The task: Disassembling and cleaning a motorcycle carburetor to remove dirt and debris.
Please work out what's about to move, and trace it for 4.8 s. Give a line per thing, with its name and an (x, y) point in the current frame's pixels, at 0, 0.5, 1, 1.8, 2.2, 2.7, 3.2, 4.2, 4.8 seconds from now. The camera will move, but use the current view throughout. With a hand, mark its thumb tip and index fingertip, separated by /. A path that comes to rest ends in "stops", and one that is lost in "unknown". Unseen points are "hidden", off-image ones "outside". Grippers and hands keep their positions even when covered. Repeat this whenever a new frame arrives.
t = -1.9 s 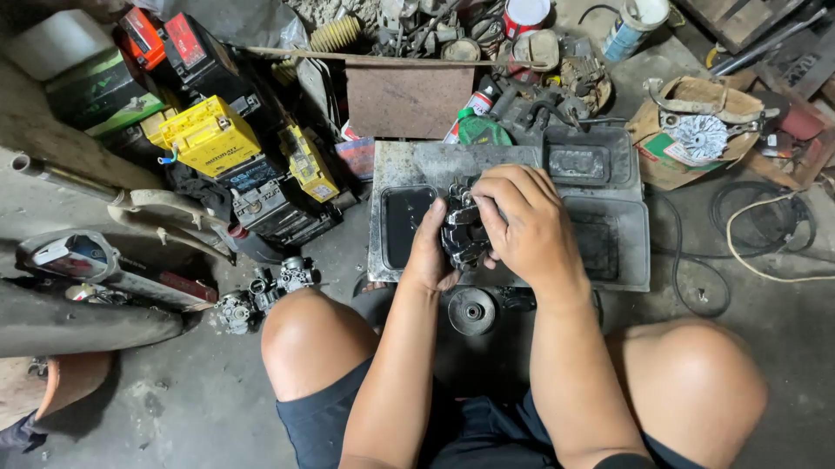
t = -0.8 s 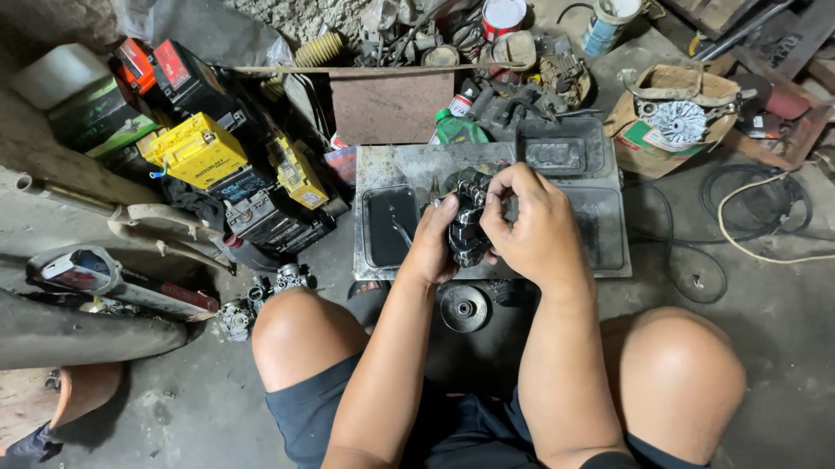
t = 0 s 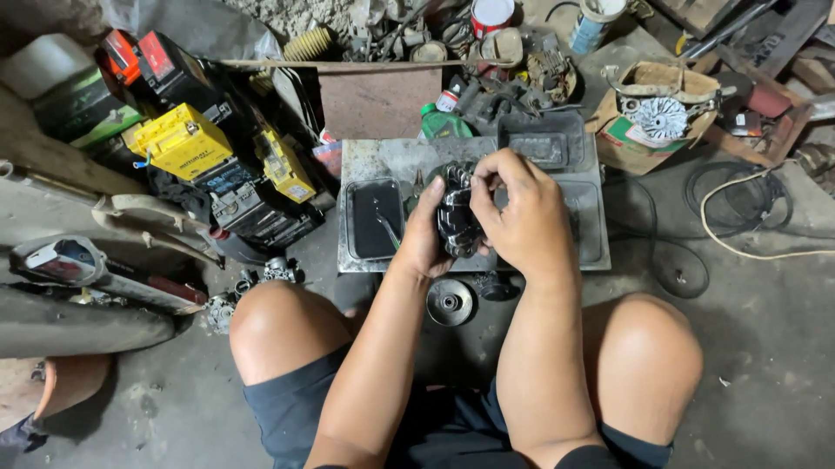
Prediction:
black metal brake caliper: (457, 216) (447, 216) (434, 223) (435, 218) (430, 217) (434, 219) (426, 222) (429, 219) (432, 218)
left hand: (436, 178)/(472, 190) (431, 186)/(461, 196) (422, 211)/(446, 197) (429, 214)/(443, 190) (409, 205)/(431, 169) (400, 208)/(434, 180) (387, 202)/(417, 176) stops
right hand: (473, 181)/(476, 179) (463, 187)/(465, 184) (445, 213)/(444, 210) (459, 208)/(458, 206) (448, 200)/(447, 196) (457, 191)/(456, 188) (465, 180)/(465, 177) (564, 224)/(559, 222) (517, 217)/(528, 216)

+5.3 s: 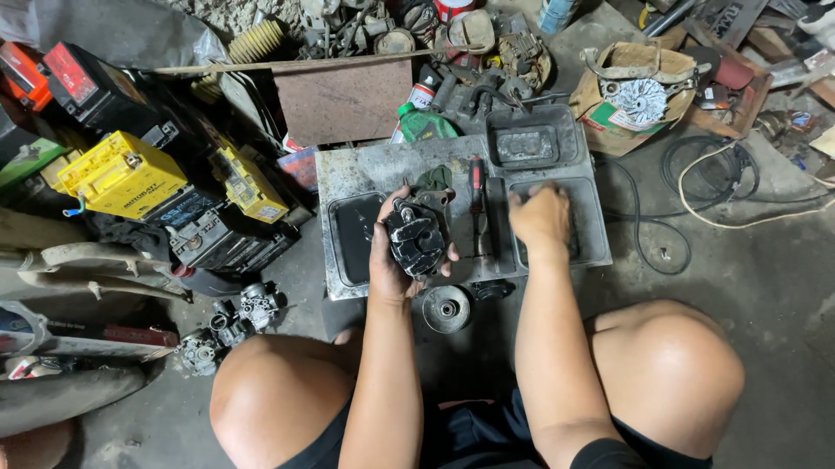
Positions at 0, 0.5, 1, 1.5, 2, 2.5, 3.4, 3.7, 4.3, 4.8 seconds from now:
black metal brake caliper: (416, 236) (418, 235) (409, 228) (408, 228) (405, 228) (403, 229) (406, 237) (411, 246) (423, 281) (426, 292)
shallow grey plastic tray: (532, 139) (534, 142) (545, 145) (542, 148) (542, 151) (537, 149) (513, 163) stops
left hand: (372, 224)/(401, 188) (370, 223)/(400, 188) (362, 219)/(387, 185) (360, 222)/(385, 185) (357, 221)/(384, 185) (355, 221)/(381, 183) (397, 238)/(406, 197) (418, 257)/(418, 212) (417, 282)/(440, 213) (407, 284)/(447, 227)
right hand: (515, 198)/(532, 196) (500, 170)/(507, 166) (507, 172)/(507, 174) (502, 176)/(506, 172) (503, 179)/(505, 176) (508, 183)/(556, 171) (433, 218)/(420, 209) (443, 230)/(428, 207) (443, 275)/(422, 251) (450, 264)/(430, 265)

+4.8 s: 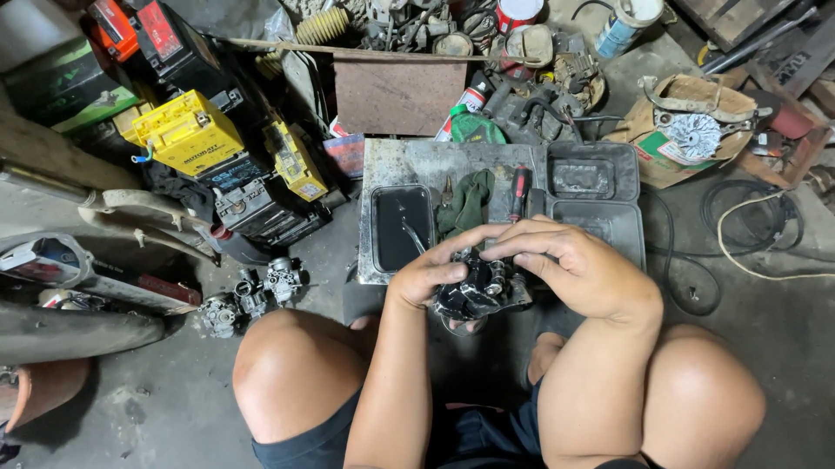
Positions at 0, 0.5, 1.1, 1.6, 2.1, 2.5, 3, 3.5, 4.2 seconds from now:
black metal brake caliper: (480, 284) (479, 288) (478, 286) (481, 284) (480, 285) (453, 261) (409, 224) (390, 221) (391, 220)
small metal retaining pin: hidden hidden (498, 244) (502, 243) (516, 232) (558, 201) (558, 194) hidden hidden
left hand: (463, 274)/(503, 227) (462, 280)/(499, 255) (455, 258)/(507, 242) (454, 250)/(492, 244) (454, 248)/(503, 244) (409, 227)/(464, 214) (361, 203)/(389, 210) (335, 212)/(385, 201) (335, 209)/(382, 201)
right hand: (512, 259)/(491, 259) (504, 267)/(494, 263) (505, 245)/(495, 239) (507, 238)/(499, 239) (522, 230)/(514, 229) (567, 191)/(549, 183) (575, 178)/(567, 173) (444, 226)/(445, 215) (428, 212)/(417, 224)

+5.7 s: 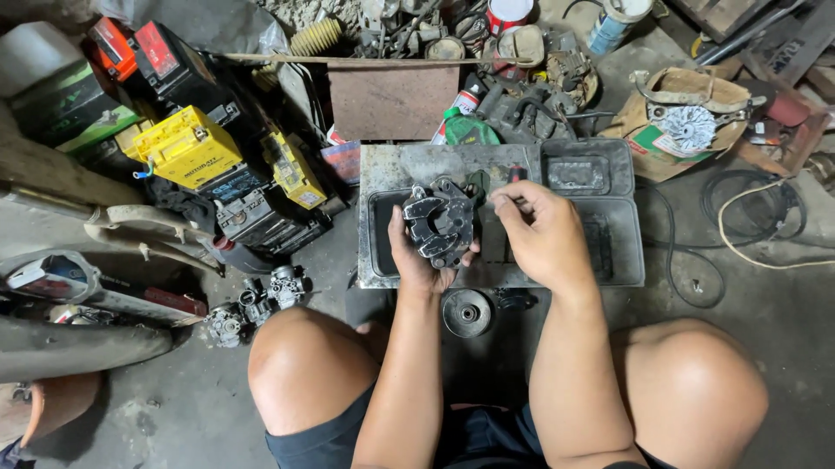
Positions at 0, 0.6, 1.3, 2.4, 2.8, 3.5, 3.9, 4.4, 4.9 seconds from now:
black metal brake caliper: (440, 224) (458, 221) (471, 217) stops
left hand: (390, 207)/(429, 200) (417, 203)/(441, 192) (437, 201)/(450, 192) (439, 201)/(451, 195) stops
right hand: (500, 204)/(489, 202) (489, 212)/(495, 211) (480, 221)/(506, 212) (492, 216)/(512, 212) stops

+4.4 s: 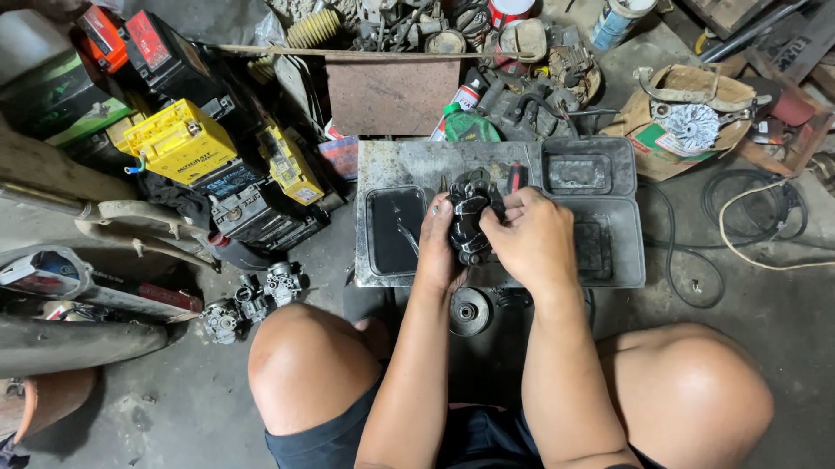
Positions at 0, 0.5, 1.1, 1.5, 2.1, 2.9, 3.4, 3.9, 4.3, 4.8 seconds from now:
black metal brake caliper: (472, 219) (472, 218) (470, 217) (458, 217) (439, 220) (448, 226) (449, 230) (455, 232) (460, 233) (463, 228)
grey brake pad: hidden (498, 203) (504, 206) (510, 209) (509, 218) (519, 209) (518, 208) (526, 207) (534, 203) (595, 196)
left hand: (445, 202)/(460, 197) (441, 201)/(456, 196) (441, 201)/(455, 192) (420, 200)/(441, 189) (388, 205)/(437, 196) (393, 201)/(439, 200) (396, 201)/(445, 199) (406, 203)/(457, 192) (409, 208)/(474, 195) (417, 203)/(477, 190)
right hand: (488, 215)/(505, 211) (487, 212)/(509, 211) (495, 214)/(516, 215) (505, 206)/(522, 203) (516, 205)/(511, 190) (531, 187)/(518, 178) (521, 186)/(518, 179) (526, 190)/(519, 179) (540, 187)/(539, 175) (592, 188)/(602, 180)

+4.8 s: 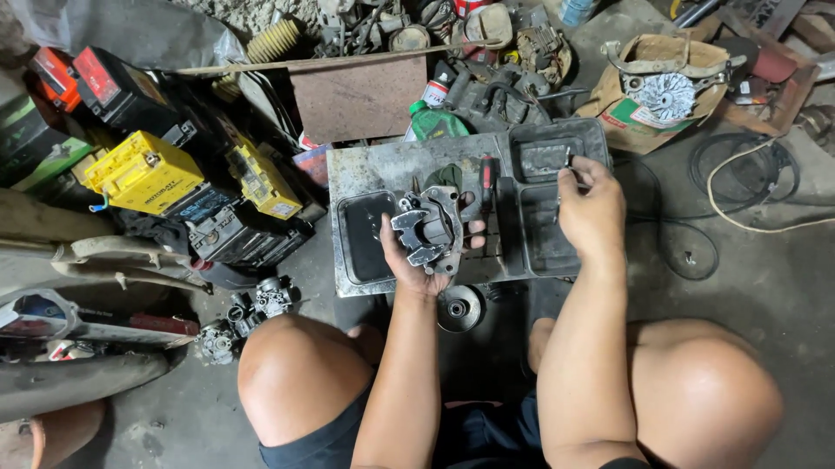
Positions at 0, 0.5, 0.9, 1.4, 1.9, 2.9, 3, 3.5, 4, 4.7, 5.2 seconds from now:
grey brake pad: (565, 182) (594, 192) (572, 218) (552, 202) (547, 159) (543, 154) (542, 156) (535, 165) (532, 163) (549, 178) (547, 184)
right hand: (560, 174)/(571, 165) (586, 187)/(591, 182) (566, 215)/(563, 213) (556, 180)/(553, 178) (565, 143)/(562, 138) (546, 131)/(552, 151) (545, 136)/(545, 164) (537, 161)/(538, 164) (540, 157)/(543, 159) (554, 168)/(556, 173) (557, 177)/(572, 169)

